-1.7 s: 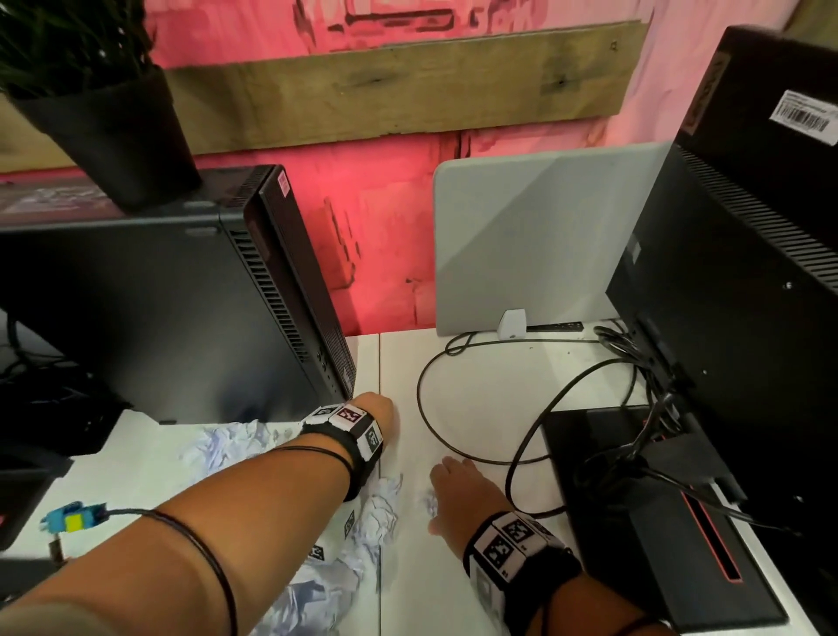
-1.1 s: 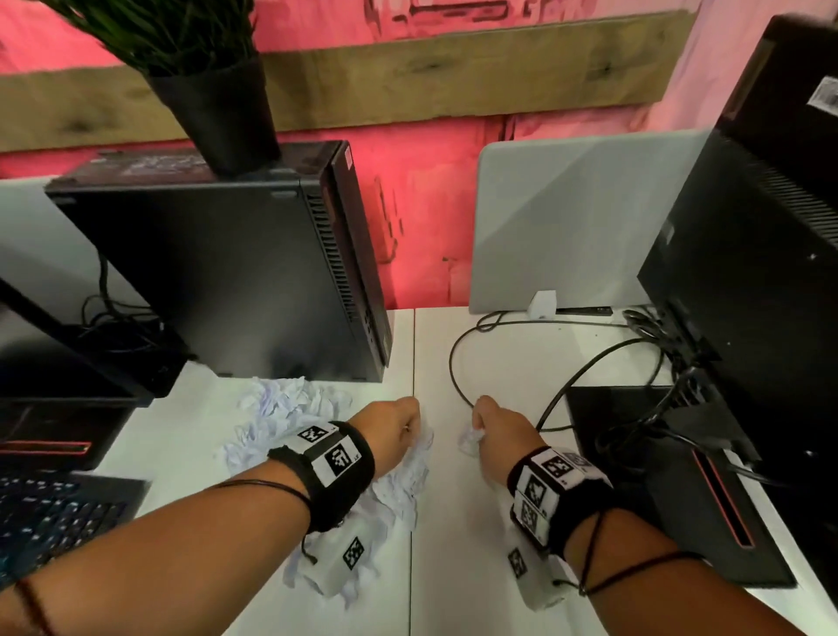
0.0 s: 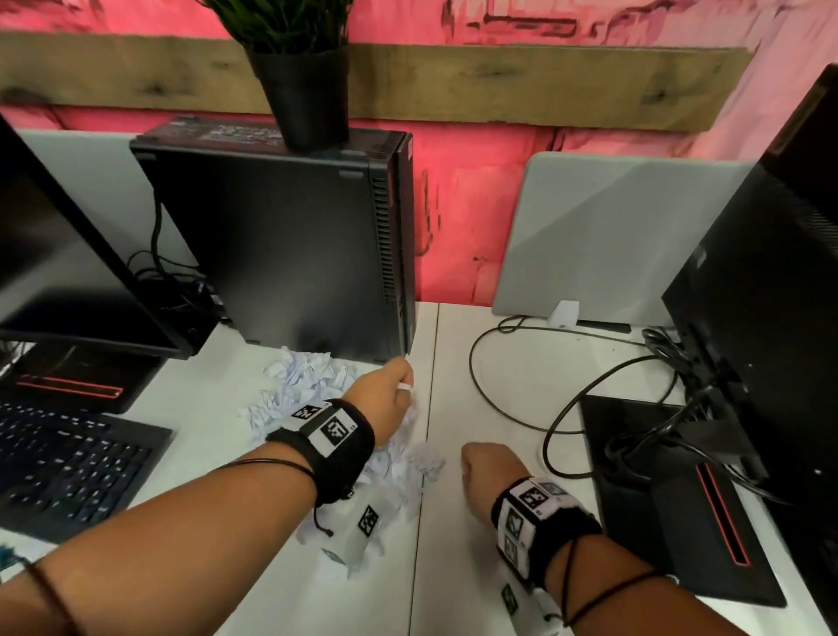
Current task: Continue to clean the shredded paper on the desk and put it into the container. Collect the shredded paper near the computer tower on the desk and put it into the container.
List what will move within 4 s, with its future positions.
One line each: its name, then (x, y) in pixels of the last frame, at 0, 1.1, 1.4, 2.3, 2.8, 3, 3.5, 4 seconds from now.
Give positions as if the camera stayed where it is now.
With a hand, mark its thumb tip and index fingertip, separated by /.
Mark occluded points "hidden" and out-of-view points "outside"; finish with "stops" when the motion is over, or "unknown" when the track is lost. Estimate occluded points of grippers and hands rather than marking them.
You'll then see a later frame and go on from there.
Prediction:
handful of crumpled white paper scraps: (426, 463) (412, 492) (394, 526) (430, 497) (415, 520) (422, 522) (302, 520) outside
handful of crumpled white paper scraps: (405, 389) (362, 494) (354, 484) (340, 487) (331, 489) (327, 490) (273, 506) outside
left hand: (404, 387)/(409, 389) (364, 500)/(365, 481) (349, 500)/(336, 490) (373, 500)/(349, 506) (330, 506)/(344, 492) (332, 503)/(345, 479) (290, 504)/(296, 510) outside
right hand: (469, 471)/(465, 475) (447, 487)/(419, 461) (389, 542)/(397, 497) (472, 479)/(460, 437) (431, 518)/(433, 496) (431, 513)/(440, 497) (328, 513)/(327, 499) outside

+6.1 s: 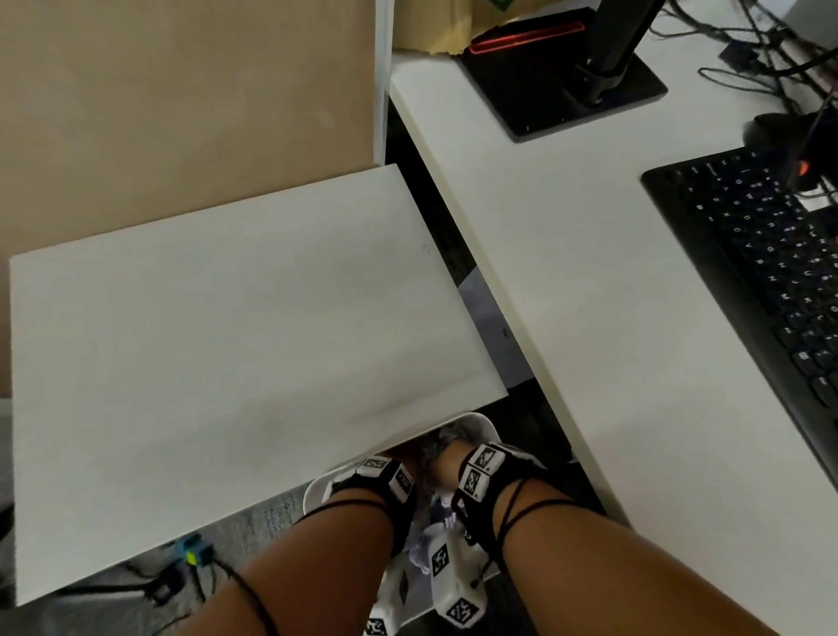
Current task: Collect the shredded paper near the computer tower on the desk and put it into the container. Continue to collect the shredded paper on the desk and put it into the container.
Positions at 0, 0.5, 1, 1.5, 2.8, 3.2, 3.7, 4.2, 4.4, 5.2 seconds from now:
handful of crumpled white paper scraps: (432, 452) (432, 475) hidden hidden hidden hidden hidden hidden hidden hidden
right hand: (436, 466)/(442, 459) (438, 460)/(440, 434) (546, 481)/(527, 465) outside outside outside outside outside outside outside

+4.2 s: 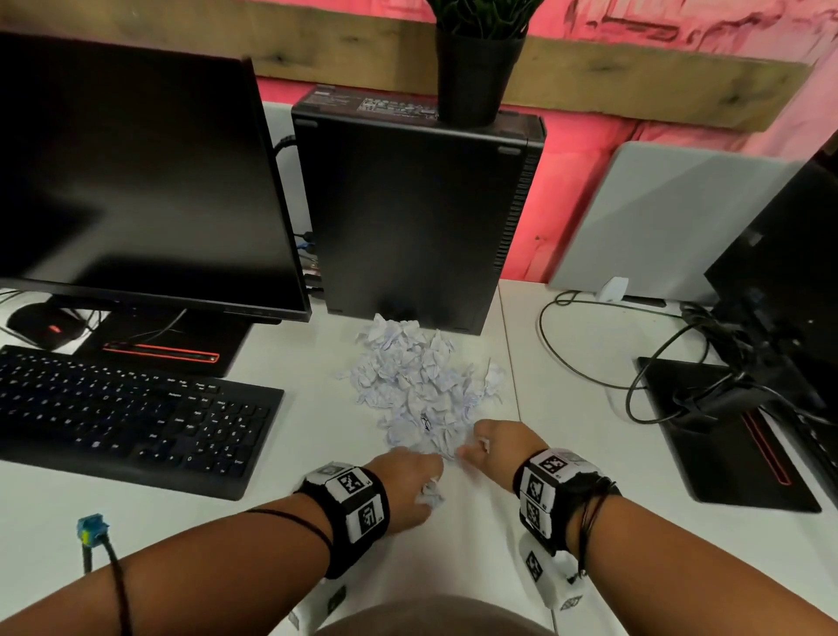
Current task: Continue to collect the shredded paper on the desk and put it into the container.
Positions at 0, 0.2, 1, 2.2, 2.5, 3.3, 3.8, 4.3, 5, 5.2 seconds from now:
handful of crumpled white paper scraps: (431, 494) (398, 442) (382, 450) (363, 427) (369, 422) (369, 427) (371, 434) (368, 431) (394, 459) (382, 460)
handful of crumpled white paper scraps: (481, 446) (447, 439) (466, 469) (412, 509) (468, 400) (499, 374) (506, 405) (509, 426) (462, 477) (467, 457)
left hand: (435, 495)/(432, 478) (407, 454)/(410, 436) (381, 456)/(389, 437) (368, 433)/(363, 417) (373, 429)/(367, 410) (372, 431)/(366, 413) (376, 441)/(377, 444) (396, 435)/(364, 437) (405, 473)/(403, 453) (400, 474)/(394, 458)
right hand: (457, 446)/(480, 454) (430, 458)/(435, 421) (450, 489)/(461, 469) (408, 513)/(394, 501) (481, 406)/(446, 392) (486, 373)/(494, 369) (489, 407)/(508, 408) (520, 434)/(497, 422) (454, 482)/(459, 480) (466, 453)/(452, 459)

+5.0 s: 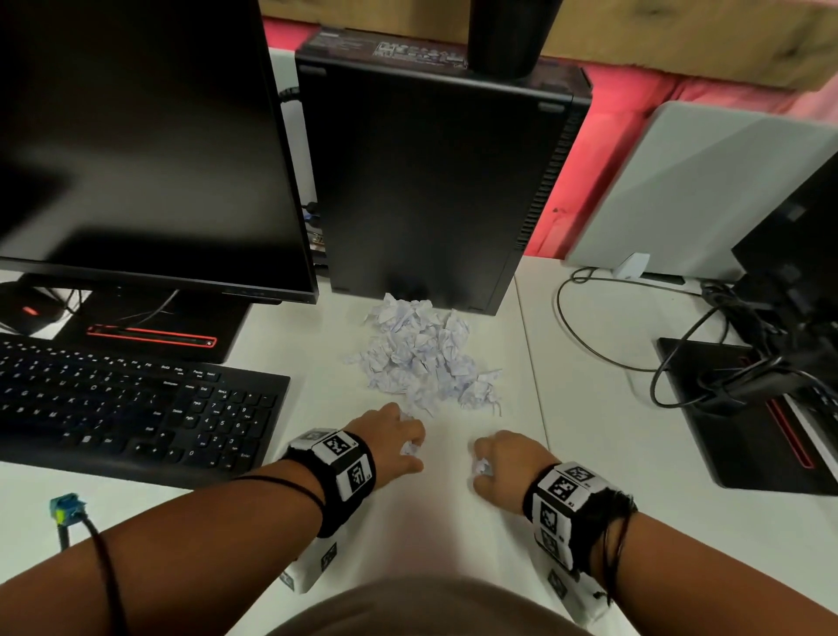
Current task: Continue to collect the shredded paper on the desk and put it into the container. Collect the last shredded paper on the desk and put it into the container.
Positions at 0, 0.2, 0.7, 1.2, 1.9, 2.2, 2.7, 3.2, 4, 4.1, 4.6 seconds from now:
handful of crumpled white paper scraps: (410, 449) (398, 450) (378, 431) (388, 415) (198, 539) outside outside outside hidden hidden hidden
handful of crumpled white paper scraps: (483, 467) (488, 447) (484, 408) (480, 438) (305, 492) outside outside outside hidden hidden hidden
left hand: (423, 464)/(419, 442) (419, 465)/(410, 447) (383, 431)/(381, 428) (393, 416)/(401, 407) (218, 517)/(230, 529) outside outside outside outside outside (222, 506)/(224, 454)
right hand: (475, 472)/(480, 470) (488, 443)/(473, 449) (468, 416)/(478, 400) (466, 447)/(474, 431) (295, 491)/(274, 492) outside outside outside outside outside (282, 493)/(264, 475)

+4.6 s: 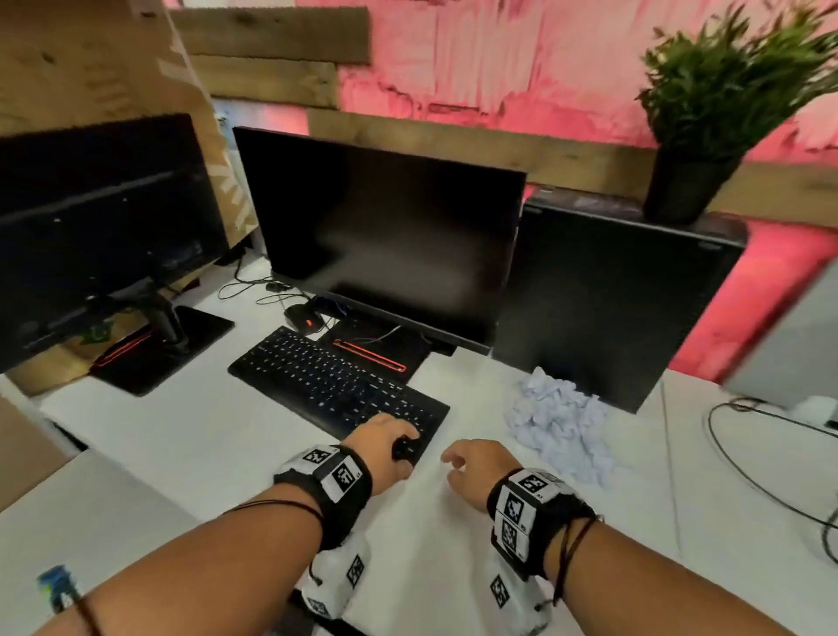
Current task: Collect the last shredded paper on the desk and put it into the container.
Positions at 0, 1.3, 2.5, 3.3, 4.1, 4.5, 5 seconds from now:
handful of crumpled white paper scraps: hidden (532, 433) (539, 435) (534, 460) (537, 411) (540, 427) (529, 446)
handful of crumpled white paper scraps: hidden (583, 476) (608, 467) (563, 469) (561, 454) (554, 458) (555, 461)
left hand: (406, 463)/(413, 431) (512, 429)/(528, 402) (523, 437)/(520, 420) (533, 467)/(535, 453) (547, 414)/(533, 415) (530, 423)/(543, 403) (526, 443)/(526, 433)
right hand: (445, 470)/(432, 457) (607, 519)/(590, 459) (634, 478)/(615, 468) (568, 473)/(562, 468) (544, 457)/(562, 447) (543, 460)/(558, 460) (560, 462)/(559, 461)

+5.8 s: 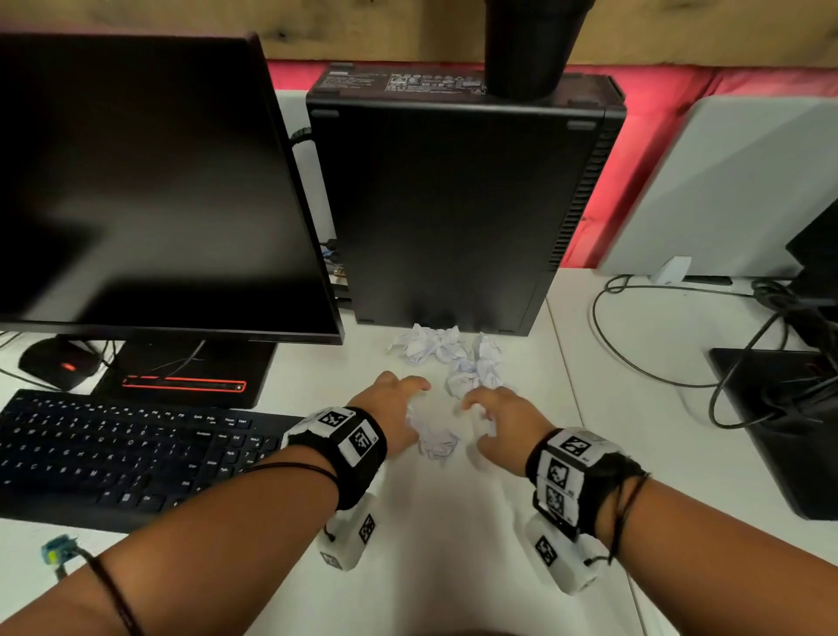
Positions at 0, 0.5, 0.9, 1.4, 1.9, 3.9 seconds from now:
handful of crumpled white paper scraps: (419, 420) (415, 450) (418, 446) (425, 450) (393, 523) hidden
handful of crumpled white paper scraps: (483, 421) (449, 451) (512, 425) (495, 407) (476, 443) hidden
left hand: (414, 427)/(425, 389) (423, 473)/(409, 436) (420, 481)/(405, 433) (433, 446)/(412, 457) (425, 509)/(386, 526) unknown
right hand: (483, 437)/(465, 414) (456, 474)/(456, 463) (518, 439)/(505, 429) (489, 412)/(505, 408) (469, 466)/(474, 423) unknown

